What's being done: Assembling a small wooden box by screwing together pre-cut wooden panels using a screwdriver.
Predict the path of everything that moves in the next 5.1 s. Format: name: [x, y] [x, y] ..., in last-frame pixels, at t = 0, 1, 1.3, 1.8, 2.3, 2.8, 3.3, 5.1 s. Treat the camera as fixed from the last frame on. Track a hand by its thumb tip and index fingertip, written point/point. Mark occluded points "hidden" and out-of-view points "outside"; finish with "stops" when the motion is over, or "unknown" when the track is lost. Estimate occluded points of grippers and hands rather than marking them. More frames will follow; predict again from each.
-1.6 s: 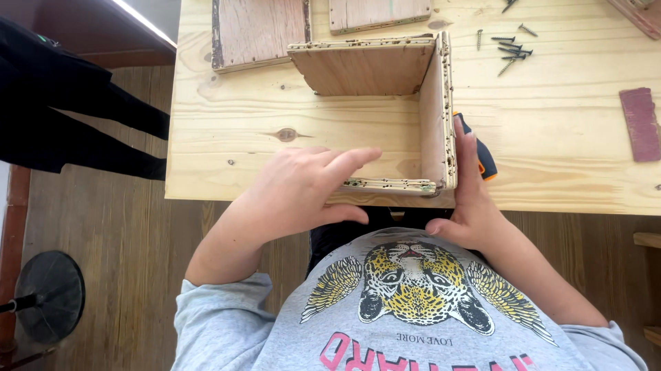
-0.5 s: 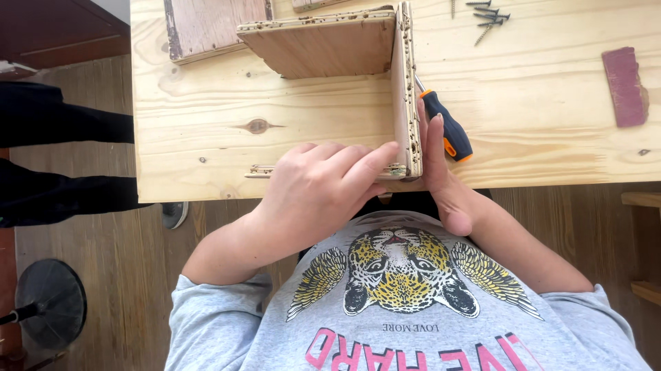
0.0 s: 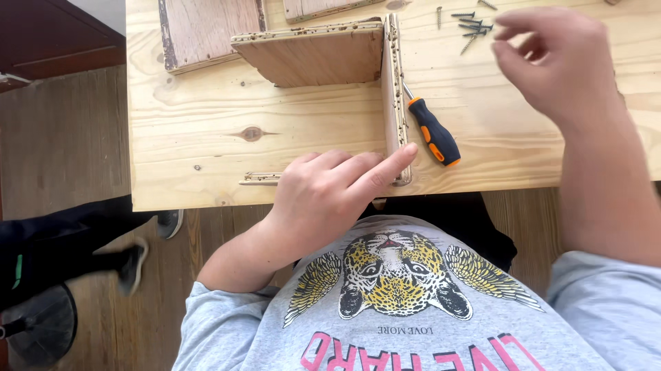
black and orange screwdriver: [417, 107] [417, 107] [417, 107] [417, 107] [417, 107] [417, 107] [417, 107] [555, 175]
three-sided plywood box assembly: [395, 101] [413, 92] [413, 91] [413, 93] [411, 94] stops
dark metal screw: hidden [435, 163] [437, 161] [431, 165] [427, 164] [421, 167] [428, 165] [428, 165]
left hand: [361, 164]/[409, 149] [398, 162]/[409, 146] [392, 158]/[411, 148] [389, 160]/[420, 153] [388, 162]/[419, 156] [387, 161]/[418, 155] [394, 159]/[417, 154] [389, 166]/[411, 164]
right hand: [505, 42]/[497, 23] [433, 167]/[430, 165] [431, 165]/[431, 163] [423, 164]/[430, 156] [421, 156]/[426, 146] [416, 168]/[426, 163] [511, 212]/[482, 221] [606, 174]/[587, 173]

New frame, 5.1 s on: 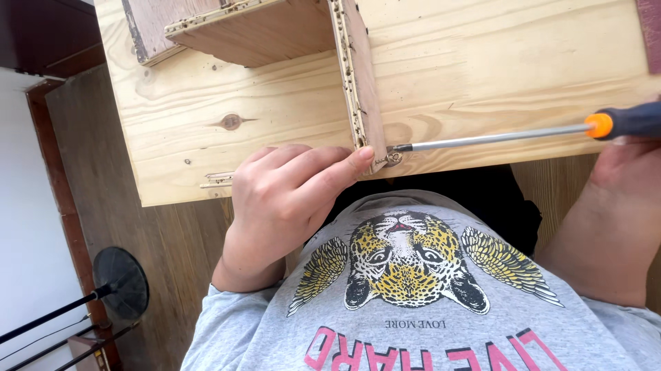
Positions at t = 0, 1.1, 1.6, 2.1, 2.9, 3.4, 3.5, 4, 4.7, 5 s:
black and orange screwdriver: [599, 126] hidden hidden [609, 55] [484, 56] stops
three-sided plywood box assembly: [355, 72] [355, 77] [357, 77] [340, 72] [332, 91] [337, 77] [338, 70] [362, 71] [359, 71] [355, 71]
dark metal screw: hidden hidden hidden hidden hidden outside [417, 66] [398, 147] [387, 151] [387, 149]
left hand: [344, 161]/[370, 155] [338, 161]/[369, 154] [346, 155]/[375, 153] [332, 154]/[369, 154] [315, 164]/[363, 162] [322, 156]/[366, 156] [329, 154]/[368, 151] [345, 151]/[372, 141] stops

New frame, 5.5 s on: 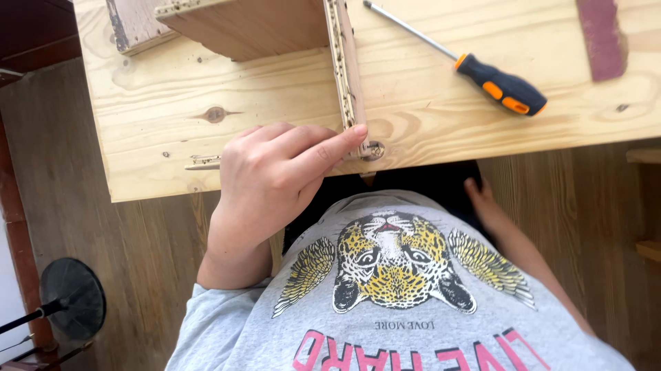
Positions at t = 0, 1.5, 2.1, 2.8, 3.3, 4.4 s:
black and orange screwdriver: [465, 63] [586, 143] [530, 166] [526, 142] [525, 136] [531, 138]
three-sided plywood box assembly: [345, 62] [358, 74] [358, 77] [361, 76] [359, 74] [352, 74]
right hand: [470, 182]/[487, 166] [605, 164]/[603, 163] [611, 152]/[588, 153] [631, 134]/[587, 113] [641, 122]/[584, 112] [640, 134]/[594, 146]

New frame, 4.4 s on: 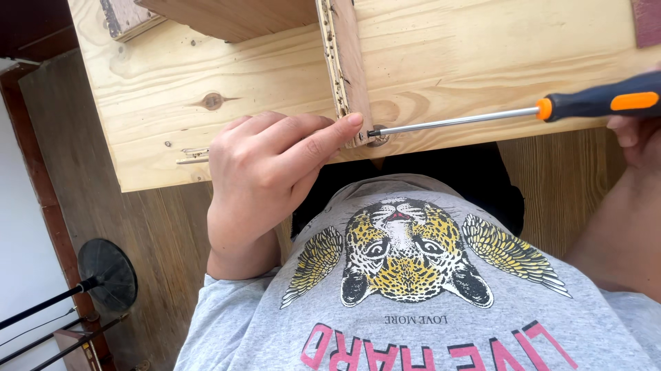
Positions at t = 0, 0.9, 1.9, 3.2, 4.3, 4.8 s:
black and orange screwdriver: [548, 108] outside hidden hidden hidden [561, 140]
three-sided plywood box assembly: [342, 52] [328, 49] [328, 42] [363, 42] [357, 51] [359, 58]
dark metal screw: hidden hidden outside [391, 131] [392, 136] [392, 136]
left hand: [320, 124]/[355, 121] [320, 140]/[355, 131] [317, 132]/[360, 129] [340, 121]/[374, 115] [340, 134]/[362, 125] [341, 138]/[356, 127]
right hand: outside/[620, 114] [654, 54]/outside outside [390, 130]/[400, 128] unknown

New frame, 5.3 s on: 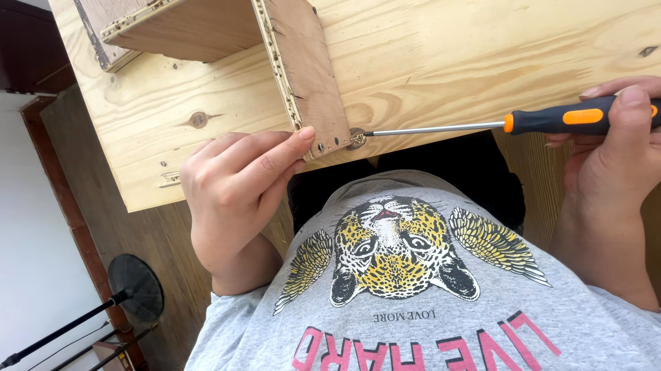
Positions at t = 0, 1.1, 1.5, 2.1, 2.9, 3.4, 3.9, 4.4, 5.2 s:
black and orange screwdriver: [513, 123] [491, 116] [507, 118] [494, 113] [500, 116] outside [593, 15] stops
three-sided plywood box assembly: [299, 68] [300, 69] [302, 68] [300, 66] [298, 67] [280, 58] [283, 72] [284, 64] [312, 62]
dark metal screw: hidden hidden hidden hidden hidden hidden outside outside [359, 137]
left hand: [296, 148]/[309, 136] [297, 148]/[310, 134] [297, 147]/[310, 134] [297, 146]/[310, 133] [292, 138]/[314, 134] [288, 150]/[316, 139] [286, 155]/[322, 146] [295, 151]/[326, 146] [310, 144]/[325, 135]
right hand: [636, 87]/[612, 95] [608, 95]/[601, 74] [612, 93]/[620, 76] [609, 99]/[604, 71] [638, 85]/[601, 76] [579, 61]/[622, 17] outside outside [375, 137]/[364, 133]

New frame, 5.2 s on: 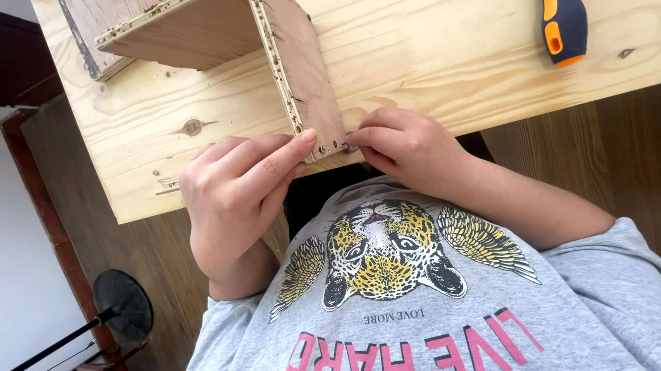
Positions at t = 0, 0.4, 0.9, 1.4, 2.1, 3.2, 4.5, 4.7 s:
three-sided plywood box assembly: [296, 70] [300, 73] [300, 73] [297, 71] [293, 72] [274, 73] [288, 84] [288, 83]
dark metal screw: [346, 143] [356, 133] [337, 151] [334, 151] outside outside [297, 7] [296, 9]
left hand: [297, 149]/[311, 140] [297, 150]/[312, 137] [298, 152]/[313, 138] [296, 152]/[311, 137] [297, 152]/[313, 138] [301, 179]/[306, 148] [200, 13]/[153, 11] [201, 10]/[153, 9]
right hand: [361, 143]/[350, 140] [372, 132]/[368, 132] [355, 150]/[350, 148] [346, 146]/[340, 126] outside outside [308, 0]/[320, 6] outside/[329, 12]

